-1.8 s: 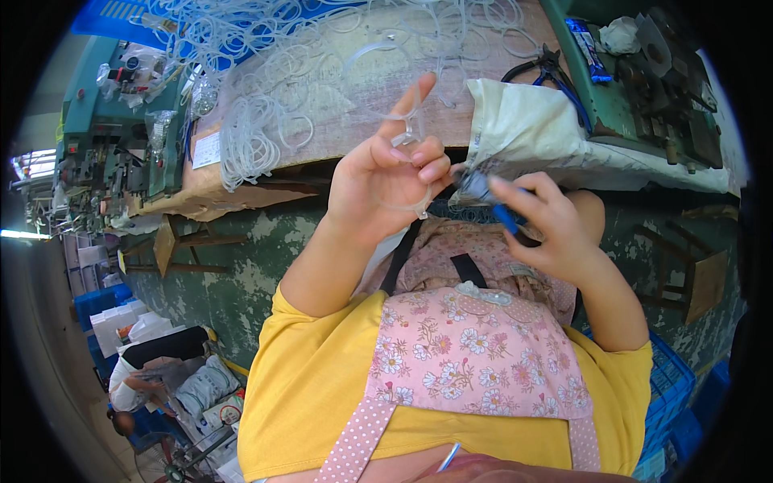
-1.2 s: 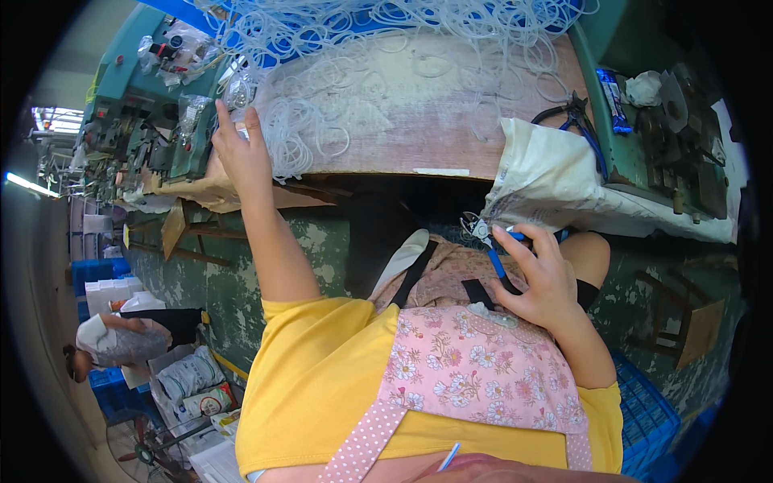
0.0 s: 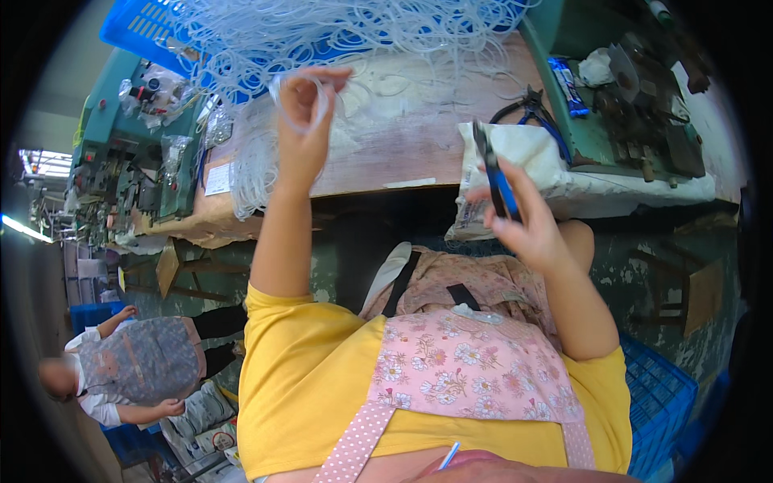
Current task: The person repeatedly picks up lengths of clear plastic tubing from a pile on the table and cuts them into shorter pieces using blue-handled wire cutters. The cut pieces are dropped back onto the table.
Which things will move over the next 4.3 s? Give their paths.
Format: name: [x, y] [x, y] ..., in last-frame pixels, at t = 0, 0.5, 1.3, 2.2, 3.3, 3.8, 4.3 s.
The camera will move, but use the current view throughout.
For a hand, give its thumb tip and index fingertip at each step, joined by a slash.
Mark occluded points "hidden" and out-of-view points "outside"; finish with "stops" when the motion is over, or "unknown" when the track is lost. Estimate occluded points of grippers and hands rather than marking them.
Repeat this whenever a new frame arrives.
blue-handled wire cutters: [496, 176] [481, 162] [476, 151] [440, 258] [446, 255] [446, 245] [453, 250]
looped clear plastic tubing piece: [302, 103] [355, 183] [340, 164] [343, 181] [384, 166] [388, 156] hidden
left hand: [328, 91]/[319, 72] [370, 166]/[357, 140] [326, 188]/[328, 135] [333, 218]/[321, 141] [357, 185]/[393, 127] [363, 169]/[393, 129] [314, 130]/[280, 118]
right hand: [488, 229]/[484, 162] [451, 229]/[441, 159] [443, 215]/[461, 136] [461, 292]/[430, 245] [474, 277]/[438, 244] [462, 273]/[438, 229] [463, 284]/[450, 234]

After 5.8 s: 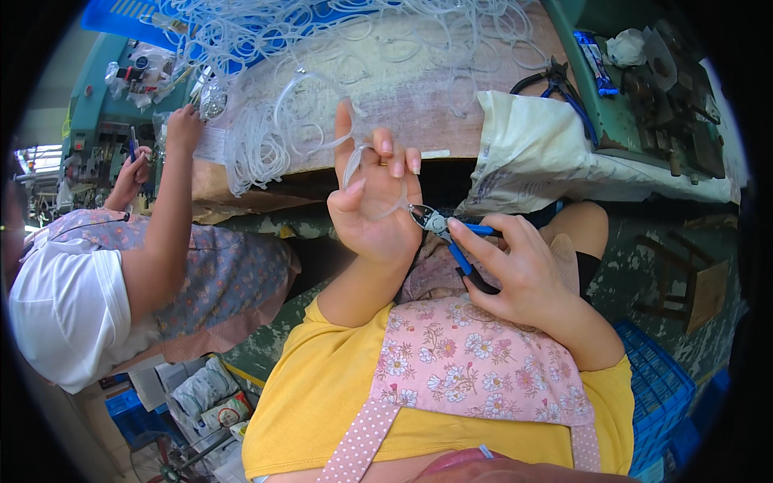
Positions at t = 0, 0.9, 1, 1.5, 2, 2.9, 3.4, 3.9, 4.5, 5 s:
blue-handled wire cutters: [457, 238] [461, 227] [473, 223] [465, 234] [462, 239] [490, 229] [464, 232] [464, 238] [499, 240] [471, 235]
looped clear plastic tubing piece: [353, 145] [408, 127] [361, 124] hidden hidden hidden hidden hidden hidden hidden
looped clear plastic tubing piece: hidden hidden hidden hidden [323, 97] [377, 106] [364, 132] [360, 141] [414, 131] [281, 116]
left hand: [342, 192]/[338, 105] [373, 140]/[409, 102] [344, 128]/[352, 101] [335, 68]/[315, 72] [325, 91]/[308, 95] [368, 109]/[377, 91] [366, 170]/[352, 90] [367, 192]/[342, 95] [386, 155]/[418, 89] [311, 117]/[275, 116]
right hand: [474, 280]/[450, 227] [482, 261]/[457, 214] [484, 262]/[466, 209] [481, 277]/[465, 223] [479, 281]/[462, 226] [488, 280]/[489, 209] [479, 269]/[464, 221] [482, 276]/[459, 227] [497, 266]/[491, 225] [483, 269]/[470, 219]

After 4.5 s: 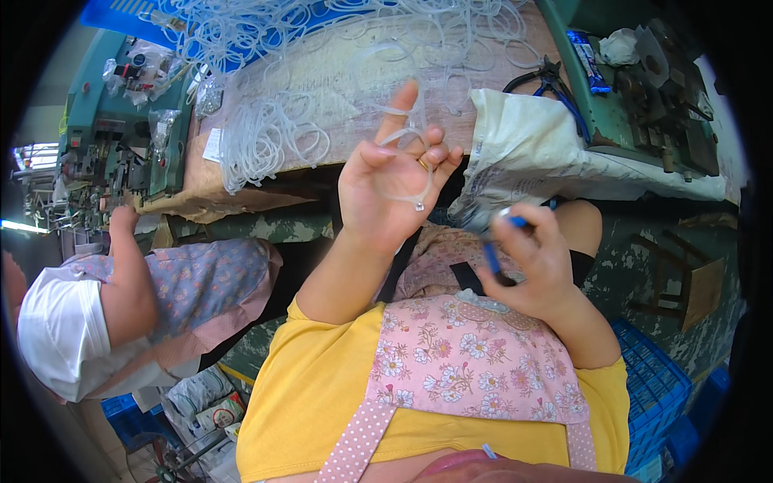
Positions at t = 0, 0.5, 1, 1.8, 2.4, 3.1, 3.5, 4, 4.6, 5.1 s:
blue-handled wire cutters: [492, 234] [463, 230] [481, 230] [502, 193] [519, 186] [458, 234] [462, 236] [459, 227] [469, 230] [495, 227]
looped clear plastic tubing piece: [407, 127] [277, 114] hidden hidden hidden hidden hidden hidden hidden hidden
looped clear plastic tubing piece: hidden hidden hidden [413, 76] [324, 86] [356, 135] [388, 130] [415, 127] hidden hidden
left hand: [380, 150]/[412, 86] [306, 115]/[271, 113] [476, 74]/[432, 69] [374, 71]/[392, 77] [323, 105]/[326, 63] [339, 176]/[340, 90] [356, 164]/[391, 88] [392, 144]/[415, 100] [434, 71]/[429, 47] [405, 64]/[422, 44]
right hand: [490, 261]/[483, 218] [476, 265]/[463, 215] [486, 273]/[483, 215] [497, 246]/[509, 174] [493, 241]/[513, 161] [476, 275]/[457, 223] [489, 267]/[457, 225] [476, 262]/[459, 213] [480, 267]/[471, 215] [496, 270]/[502, 199]

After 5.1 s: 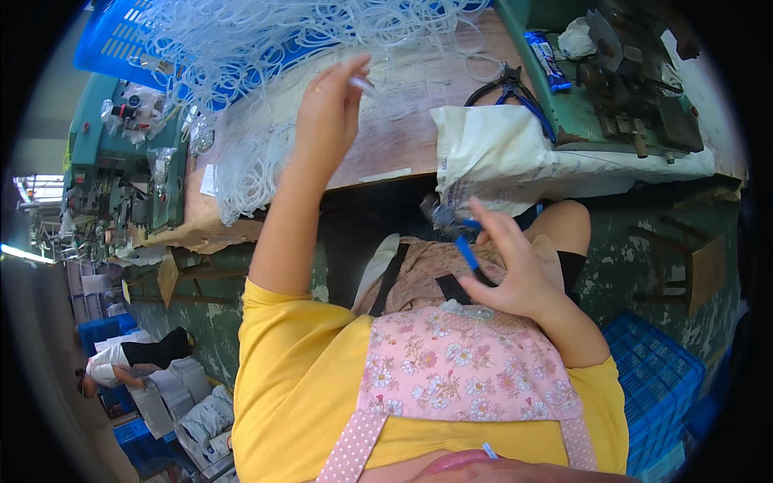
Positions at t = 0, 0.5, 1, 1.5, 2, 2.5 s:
blue-handled wire cutters: [463, 238] [449, 218] [445, 223] [428, 247] stops
looped clear plastic tubing piece: [368, 88] [387, 183] [334, 166] [318, 173] stops
left hand: [366, 94]/[378, 74] [385, 185]/[368, 135] [335, 186]/[319, 133] [334, 212]/[302, 142] stops
right hand: [469, 279]/[466, 211] [450, 269]/[448, 195] [458, 270]/[448, 206] [451, 283]/[420, 236] [450, 284]/[419, 237] [456, 280]/[422, 239]

